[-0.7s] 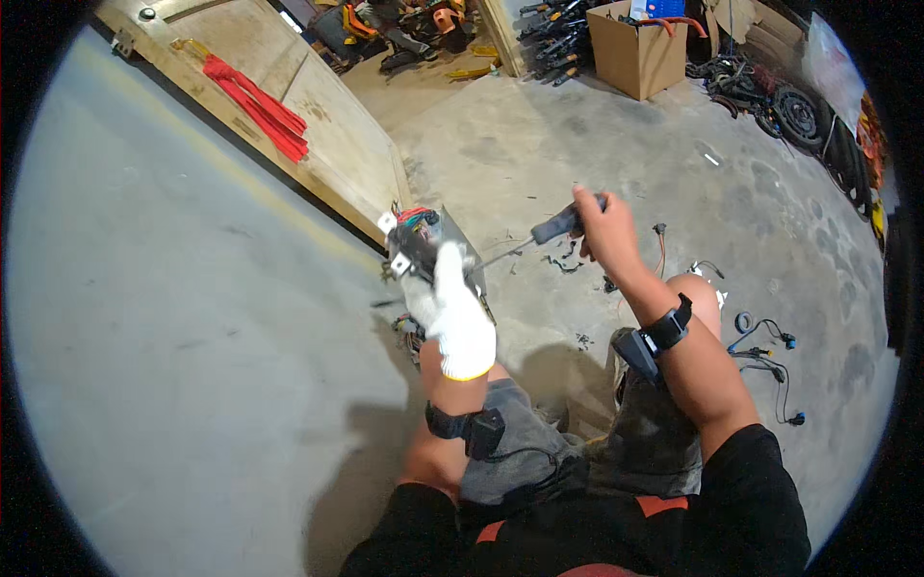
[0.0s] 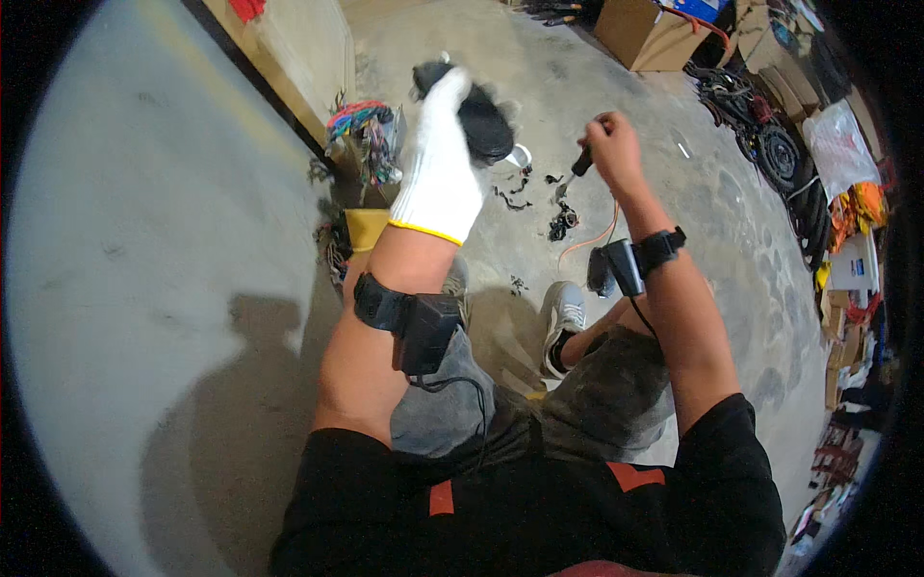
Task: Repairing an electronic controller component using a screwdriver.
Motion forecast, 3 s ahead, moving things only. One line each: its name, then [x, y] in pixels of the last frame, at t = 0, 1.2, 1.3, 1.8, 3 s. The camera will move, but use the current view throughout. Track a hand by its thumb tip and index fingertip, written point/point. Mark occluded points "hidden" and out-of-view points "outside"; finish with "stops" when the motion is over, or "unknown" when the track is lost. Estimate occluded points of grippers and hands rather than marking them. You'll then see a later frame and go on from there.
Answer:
black controller component with metal brackets: [474, 115] [453, 128] [460, 127] [495, 120] [475, 221]
black-handled screwdriver: [580, 164] hidden hidden [553, 220] [557, 254]
left hand: [451, 78]/[462, 88] [429, 106]/[443, 113] [438, 96]/[448, 105] [481, 82]/[487, 97] [450, 178]/[482, 183]
right hand: [592, 119]/[595, 122] [513, 282]/[519, 280] [499, 259]/[506, 258] [533, 139]/[534, 144] [533, 184]/[519, 179]

